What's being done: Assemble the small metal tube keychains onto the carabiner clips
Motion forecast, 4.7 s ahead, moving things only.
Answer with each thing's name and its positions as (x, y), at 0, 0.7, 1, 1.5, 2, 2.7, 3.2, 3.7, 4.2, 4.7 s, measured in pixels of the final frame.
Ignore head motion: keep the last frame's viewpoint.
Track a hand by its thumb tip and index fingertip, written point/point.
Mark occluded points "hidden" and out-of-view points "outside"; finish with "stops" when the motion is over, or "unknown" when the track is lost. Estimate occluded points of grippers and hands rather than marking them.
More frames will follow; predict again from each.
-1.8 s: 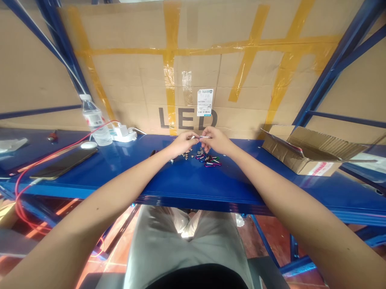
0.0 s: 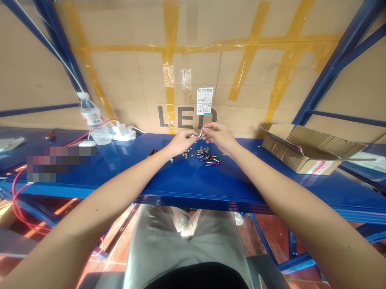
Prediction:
silver metal tube keychain: (194, 135) (191, 134) (191, 134) (190, 135) (193, 136) (188, 134) (196, 138) (186, 142) (191, 140) (194, 138)
silver carabiner clip: (201, 133) (200, 135) (199, 135) (200, 135) (199, 135) (203, 147) hidden hidden hidden hidden
left hand: (199, 137)/(200, 140) (198, 133)/(200, 136) (197, 133)/(199, 137) (196, 133)/(197, 138) (200, 135)/(194, 142) (194, 134)/(197, 138) (199, 138)/(200, 140) (193, 134)/(194, 133) (193, 132)/(189, 131) (190, 135)/(191, 137)
right hand: (200, 129)/(203, 129) (198, 134)/(199, 132) (198, 140)/(198, 139) (200, 139)/(204, 144) (202, 137)/(199, 142) (205, 148)/(204, 145) (203, 141)/(201, 140) (212, 145)/(210, 145) (206, 140)/(205, 142) (199, 142)/(196, 142)

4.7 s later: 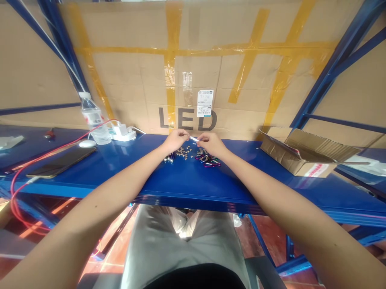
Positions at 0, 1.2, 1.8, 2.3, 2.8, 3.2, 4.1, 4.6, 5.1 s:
silver metal tube keychain: (194, 139) (190, 147) (191, 147) (192, 146) (193, 143) (204, 138) (203, 139) (204, 139) (197, 138)
left hand: (190, 136)/(191, 138) (186, 149)/(187, 148) (185, 147)/(186, 148) (186, 146)/(189, 148) (185, 147)/(190, 147) (188, 150)/(190, 152) (185, 150)/(186, 150) (184, 150)/(186, 152) (191, 141)/(192, 139)
right hand: (199, 144)/(196, 143) (195, 144)/(191, 147) (195, 144)/(192, 147) (195, 144)/(192, 147) (198, 140)/(194, 143) (208, 136)/(206, 138) (207, 137)/(205, 140) (207, 137)/(205, 140) (202, 138)/(202, 134)

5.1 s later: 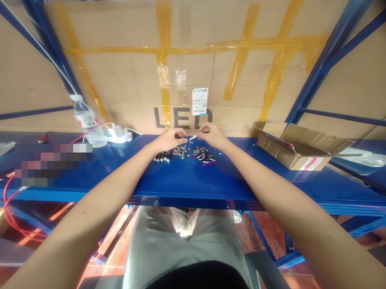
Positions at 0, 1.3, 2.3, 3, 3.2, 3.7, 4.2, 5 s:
left hand: (187, 140)/(188, 138) (188, 154)/(189, 152) (155, 144)/(154, 144) (156, 142)/(152, 143) (155, 145)/(152, 145) (155, 148)/(153, 147) (162, 144)/(161, 144) (175, 155)/(173, 148)
right hand: (198, 136)/(198, 133) (195, 139)/(192, 142) (196, 138)/(195, 141) (205, 139)/(204, 142) (211, 145)/(211, 146) (209, 148)/(209, 148) (209, 147)/(209, 149) (210, 142)/(209, 145)

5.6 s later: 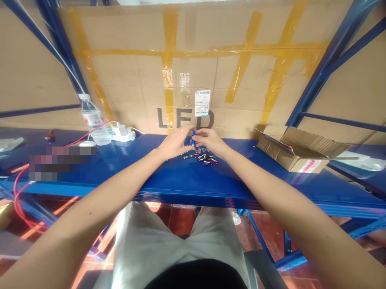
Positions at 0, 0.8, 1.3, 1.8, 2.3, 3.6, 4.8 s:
blue metal tube keychain: (193, 138) (201, 134) (201, 135) (199, 137) (195, 141) (197, 140) (197, 143)
left hand: (194, 148)/(196, 128) (190, 156)/(191, 158) (191, 156)/(192, 157) (190, 149)/(192, 149) (191, 141)/(196, 141) (194, 142)/(196, 142) (188, 159)/(183, 158)
right hand: (191, 138)/(192, 136) (200, 138)/(199, 138) (200, 138)/(199, 139) (199, 139)/(195, 139) (195, 142)/(194, 145) (196, 144)/(193, 140) (198, 145)/(194, 144)

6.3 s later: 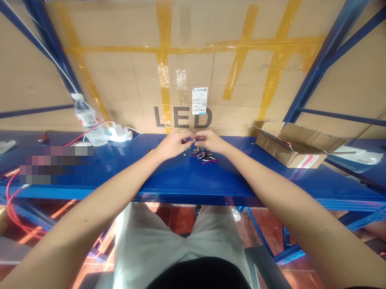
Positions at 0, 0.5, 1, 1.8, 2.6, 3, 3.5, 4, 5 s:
blue metal tube keychain: (195, 140) (195, 140) (195, 140) (195, 140) (191, 146) (191, 150) (192, 150) stops
left hand: (192, 141)/(193, 143) (193, 140)/(195, 142) (192, 142)/(196, 142) (191, 144)/(195, 144) (184, 155)/(187, 156) (182, 156)/(184, 156) (182, 156)/(185, 156) (186, 147)/(187, 147) (191, 149)/(194, 149)
right hand: (194, 146)/(191, 142) (193, 146)/(190, 141) (194, 145)/(192, 140) (194, 146)/(192, 142) (192, 149)/(191, 144) (192, 155)/(187, 151) stops

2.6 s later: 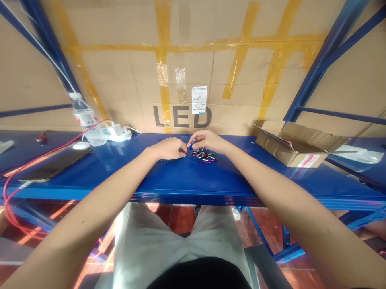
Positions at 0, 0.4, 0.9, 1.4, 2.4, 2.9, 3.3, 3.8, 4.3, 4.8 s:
blue metal tube keychain: (191, 145) (191, 150) (191, 149) (191, 148) (192, 146) (192, 140) (198, 137) (194, 138) stops
left hand: (184, 154)/(186, 156) (182, 156)/(183, 156) (182, 156)/(185, 155) (186, 146)/(187, 147) (190, 149)/(194, 148) (185, 143)/(190, 141) (193, 149)/(195, 150) (186, 139)/(186, 139) (189, 138)/(188, 139) (188, 141)/(187, 141)
right hand: (192, 148)/(191, 143) (191, 155)/(187, 151) (192, 155)/(188, 151) (191, 154)/(189, 149) (191, 153)/(189, 149) (192, 144)/(191, 140) (196, 137)/(196, 135) (194, 143)/(190, 139) stops

